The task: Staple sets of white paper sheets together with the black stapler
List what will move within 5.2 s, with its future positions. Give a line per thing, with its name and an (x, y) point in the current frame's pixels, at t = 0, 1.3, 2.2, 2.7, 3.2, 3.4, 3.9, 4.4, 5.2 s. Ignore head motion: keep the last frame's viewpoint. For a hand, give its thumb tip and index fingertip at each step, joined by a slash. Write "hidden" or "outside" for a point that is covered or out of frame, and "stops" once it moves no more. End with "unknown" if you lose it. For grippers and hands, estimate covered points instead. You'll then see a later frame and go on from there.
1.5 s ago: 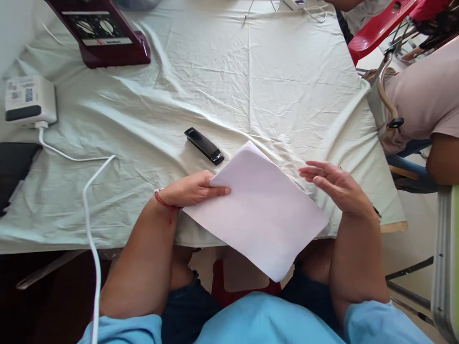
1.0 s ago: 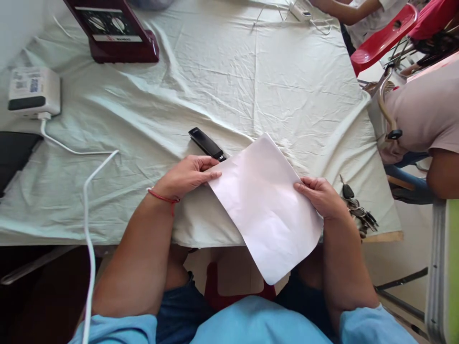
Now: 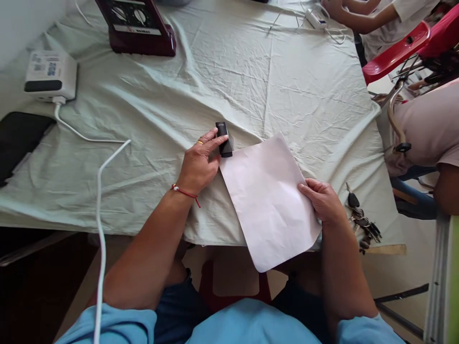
stack of white paper sheets: (270, 201) (276, 173) (281, 168) (278, 167) (271, 167) (273, 169) (273, 168) (269, 169) (270, 173)
black stapler: (224, 139) (211, 136) stops
left hand: (215, 157)/(229, 136) (242, 162)/(232, 174) (238, 164)/(232, 156) (234, 154)/(235, 165) (237, 159)/(227, 164) (236, 158)/(223, 157) (233, 153)/(237, 159) (239, 159)/(230, 164) (234, 156)/(226, 141)
right hand: (295, 187)/(294, 188) (307, 174)/(304, 172) (307, 173)/(311, 171) (307, 174)/(312, 171) (303, 174)/(308, 171) stops

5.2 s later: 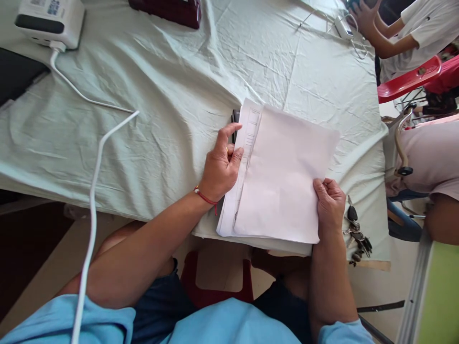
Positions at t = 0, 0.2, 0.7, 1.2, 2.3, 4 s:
stack of white paper sheets: (281, 174) (282, 175) (282, 177) (274, 175) (276, 183) (291, 173)
left hand: (250, 150)/(244, 132) (246, 150)/(247, 149) (249, 148)/(246, 147) (248, 151)/(246, 133) (246, 147)/(242, 159) (236, 150)/(227, 132)
right hand: (315, 179)/(316, 180) (315, 179)/(316, 182) (312, 180)/(315, 188) (312, 178)/(310, 184) (313, 181)/(315, 184) (311, 198)/(320, 196)

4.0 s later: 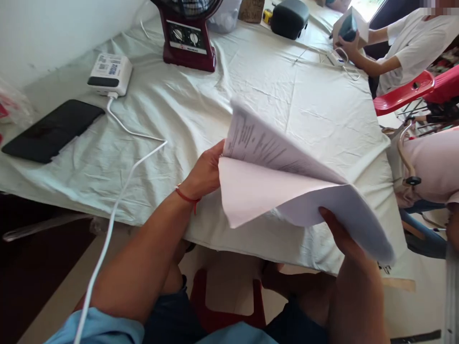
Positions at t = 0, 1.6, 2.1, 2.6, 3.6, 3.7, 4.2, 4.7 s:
stack of white paper sheets: (298, 186) (278, 198) (279, 242) (283, 237) (282, 229) (282, 228) (305, 213) (291, 201)
right hand: (319, 210)/(328, 207) (329, 200)/(321, 200) (308, 223)/(303, 225) (305, 206)/(299, 211) (305, 201)/(298, 204) (305, 201)/(298, 203) (331, 198)/(326, 198) (319, 192)/(311, 190)

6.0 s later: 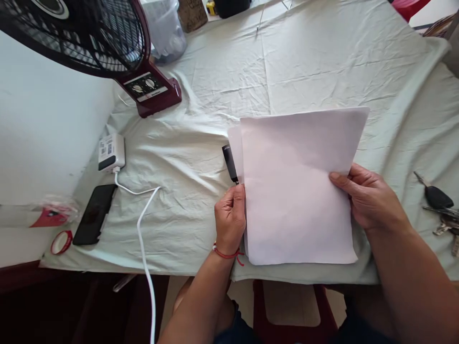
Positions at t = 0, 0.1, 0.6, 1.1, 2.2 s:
stack of white paper sheets: (298, 187) (298, 188) (300, 200) (309, 195) (303, 189)
left hand: (241, 186)/(250, 198) (244, 187)/(251, 203) (254, 194)/(244, 208) (256, 193)/(253, 194) (253, 183)/(246, 190)
right hand: (328, 172)/(327, 164) (327, 173)/(326, 165) (326, 177)/(326, 173) (335, 175)/(334, 170) (335, 170)/(334, 169)

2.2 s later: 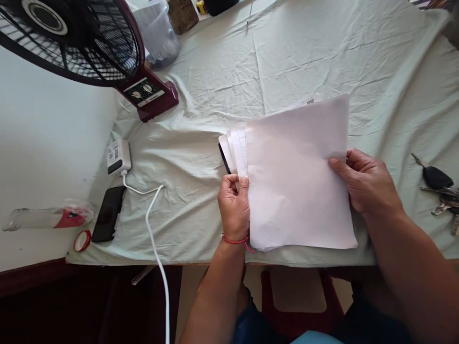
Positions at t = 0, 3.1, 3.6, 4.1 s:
left hand: (249, 175)/(242, 183) (269, 178)/(260, 189) (261, 177)/(259, 190) (256, 178)/(250, 188)

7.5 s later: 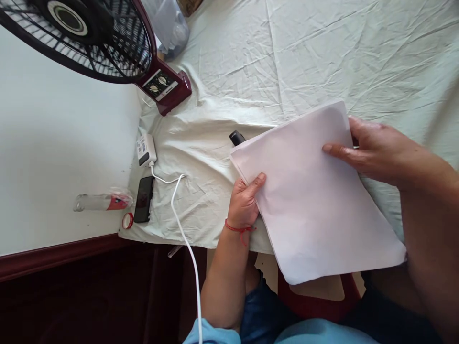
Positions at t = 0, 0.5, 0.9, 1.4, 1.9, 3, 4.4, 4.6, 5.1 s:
stack of white paper sheets: (314, 196) (314, 203) (329, 228) (323, 224) (322, 220) stops
left hand: (268, 172)/(266, 167) (260, 168)/(264, 167) (284, 179)/(283, 184) (287, 185)/(281, 176) (285, 179)/(281, 169) (274, 181)/(277, 186) (253, 180)/(275, 184) (253, 181)/(274, 185) (254, 182)/(273, 189)
right hand: (325, 147)/(325, 136) (336, 133)/(336, 110) (311, 169)/(291, 146) (300, 164)/(282, 154) (291, 165)/(277, 163) (294, 159)/(288, 168) (284, 166)/(276, 167) (286, 163)/(276, 169) (288, 162)/(279, 171)

